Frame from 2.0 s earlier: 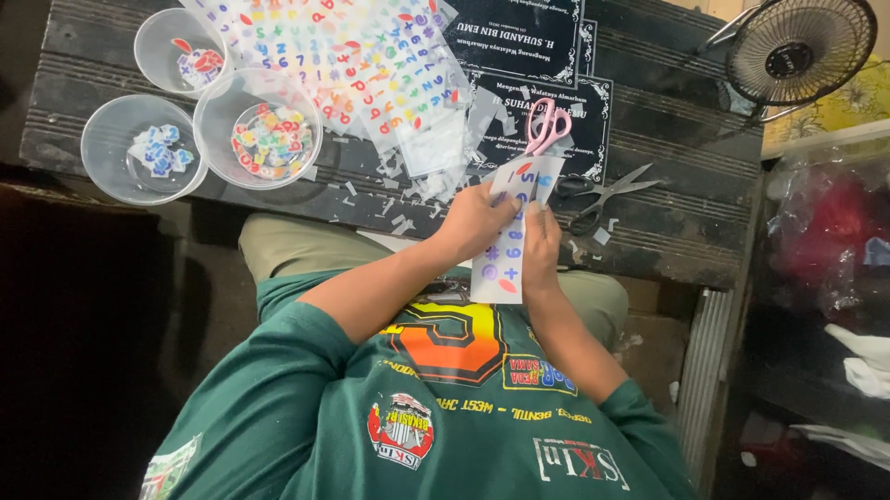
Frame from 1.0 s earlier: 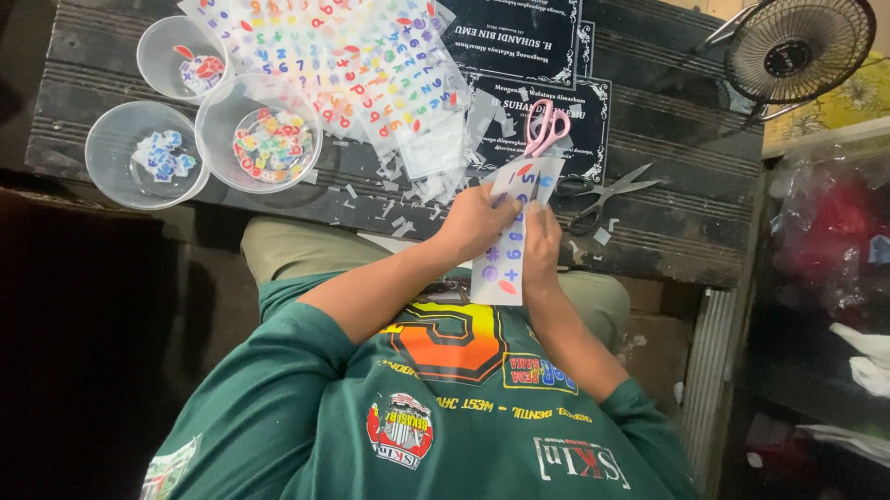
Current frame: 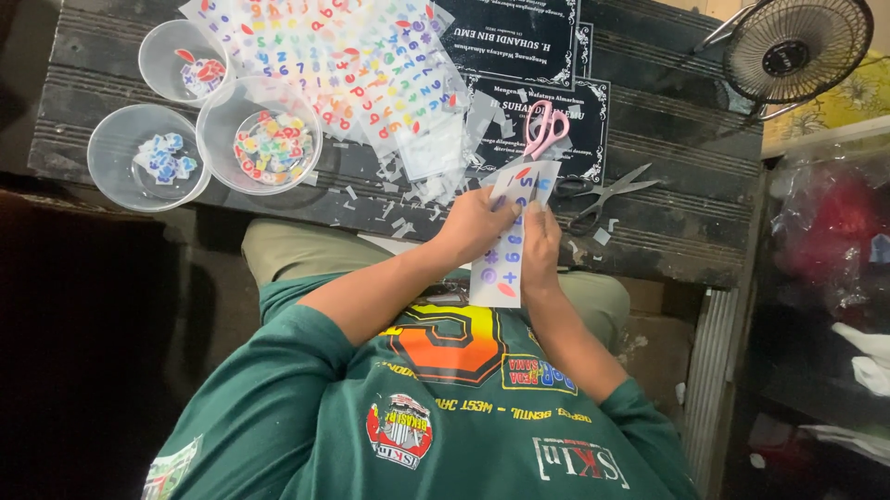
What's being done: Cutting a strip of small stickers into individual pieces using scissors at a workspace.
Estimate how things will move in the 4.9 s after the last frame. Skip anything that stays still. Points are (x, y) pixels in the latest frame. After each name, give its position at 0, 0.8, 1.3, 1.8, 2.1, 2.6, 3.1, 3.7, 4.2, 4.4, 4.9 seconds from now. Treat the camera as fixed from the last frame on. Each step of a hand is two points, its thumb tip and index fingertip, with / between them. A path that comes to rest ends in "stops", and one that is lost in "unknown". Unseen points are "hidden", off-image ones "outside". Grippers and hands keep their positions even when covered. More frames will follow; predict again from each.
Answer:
sticker strip with purple numbers: (506, 236) (502, 234) (504, 241) (504, 243) (487, 195) (517, 183) (506, 160) (507, 169) (518, 173) (509, 169) (509, 169)
small metal snip scissors: hidden (539, 201) (528, 210) (519, 217) (514, 221) (553, 216) (536, 225) (505, 232) (512, 227) stops
left hand: (520, 208)/(511, 204) (524, 191)/(509, 187) (522, 197)/(515, 189) (522, 197)/(514, 189) (499, 170)/(494, 160) (498, 171)/(496, 150) (500, 179)/(499, 184) (496, 192)/(498, 199) (505, 199)/(504, 207) stops
right hand: (535, 206)/(504, 213) (541, 199)/(508, 201) (535, 211)/(502, 209) (535, 212)/(509, 201) (528, 219)/(517, 209) (540, 196)/(544, 193) (553, 204)/(526, 200) (515, 212)/(490, 240) (522, 211)/(498, 235) stops

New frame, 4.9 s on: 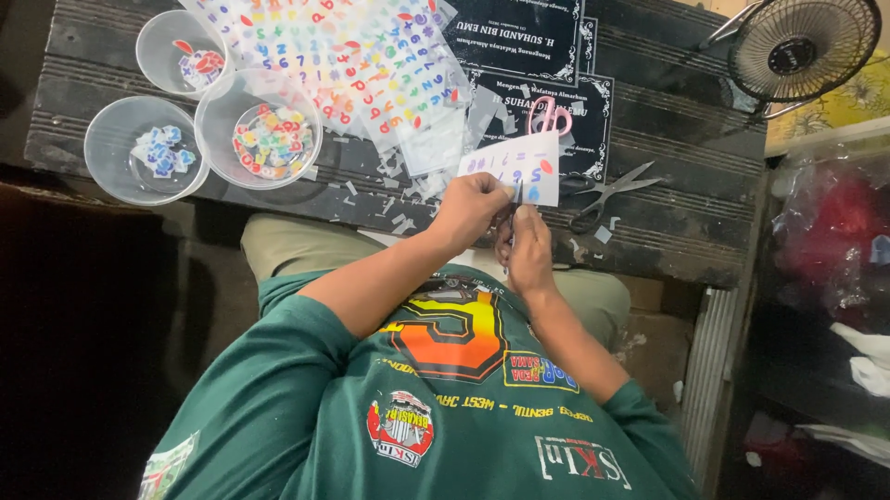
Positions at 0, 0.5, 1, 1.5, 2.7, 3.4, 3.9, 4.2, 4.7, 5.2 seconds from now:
sticker strip with purple numbers: (512, 165) (513, 166) (522, 170) (524, 169) (525, 169) (531, 176) (532, 175) (530, 173) (524, 174) (517, 174)

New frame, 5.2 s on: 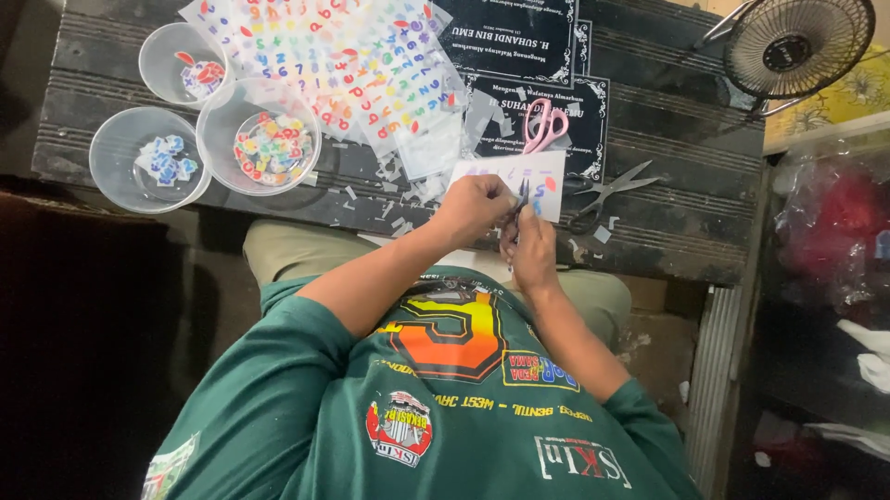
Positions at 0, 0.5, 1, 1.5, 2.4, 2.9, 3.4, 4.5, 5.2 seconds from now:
sticker strip with purple numbers: (512, 175) (528, 176) (520, 169) (534, 181) (522, 185) stops
small metal snip scissors: (519, 214) (515, 214) (516, 214) (514, 216) (517, 233) (529, 221) (536, 217) (515, 231) (516, 224)
right hand: (528, 203)/(503, 237) (527, 200)/(502, 237) (525, 203)/(504, 234) (524, 206)/(504, 236) (529, 215)/(507, 217) (509, 220)/(512, 206) (507, 210)/(519, 207) (523, 214)/(495, 231) (524, 212)/(501, 237)

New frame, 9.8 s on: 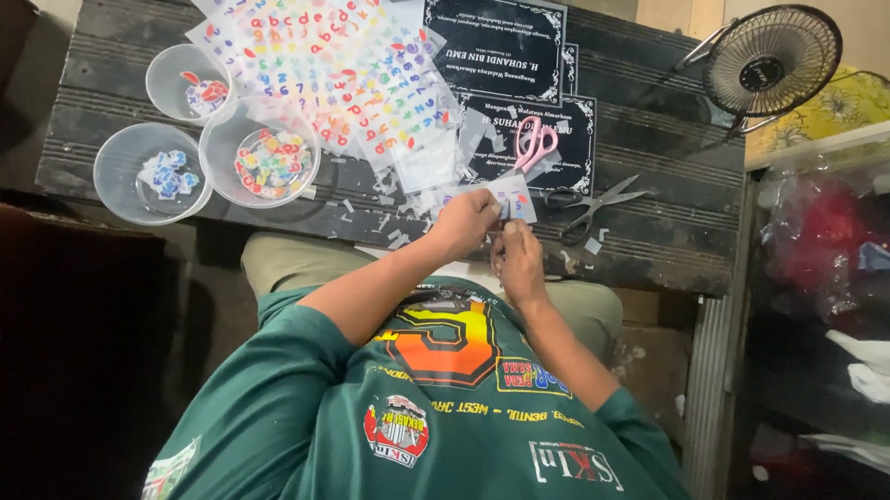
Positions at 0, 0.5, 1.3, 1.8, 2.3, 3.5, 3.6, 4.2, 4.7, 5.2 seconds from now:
small metal snip scissors: (505, 225) (505, 224) (507, 223) (508, 223) (508, 224) (537, 227) (540, 226) (505, 239) stops
left hand: (494, 208)/(496, 216) (495, 208)/(496, 215) (498, 210)/(496, 214) (500, 212)/(496, 213) (493, 213)/(495, 212) (507, 230)/(497, 228) (507, 232)/(498, 232) (493, 201)/(493, 210) (498, 206)/(496, 216) (499, 206)/(496, 217)
right hand: (510, 222)/(494, 245) (511, 223)/(495, 246) (511, 224)/(497, 244) (512, 222)/(497, 243) (512, 223)/(497, 247) (509, 224)/(525, 212) (513, 221)/(526, 216) (513, 228)/(488, 240) (514, 219)/(493, 243) (513, 217)/(494, 245)

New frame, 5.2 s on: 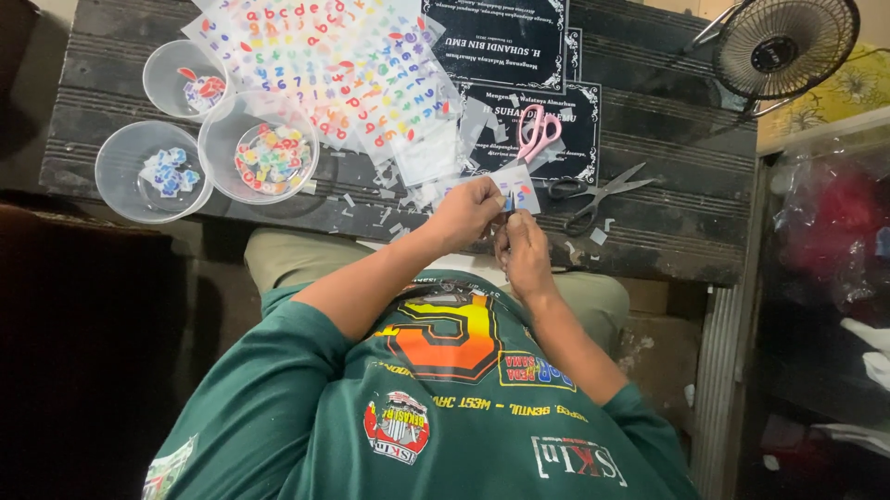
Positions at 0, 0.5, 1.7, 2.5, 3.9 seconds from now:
small metal snip scissors: (508, 228) (508, 227) (518, 235) (534, 244) (544, 248)
small blue letter sticker piece: (508, 203) (506, 200) (489, 194) (458, 196) hidden
left hand: (500, 199)/(497, 209) (500, 197)/(497, 208) (491, 194)/(489, 198) (456, 190)/(441, 193) (256, 162)/(257, 154)
right hand: (514, 210)/(495, 239) (514, 210)/(496, 235) (528, 215)/(511, 219) (549, 221)/(531, 224) (552, 229)/(545, 227)

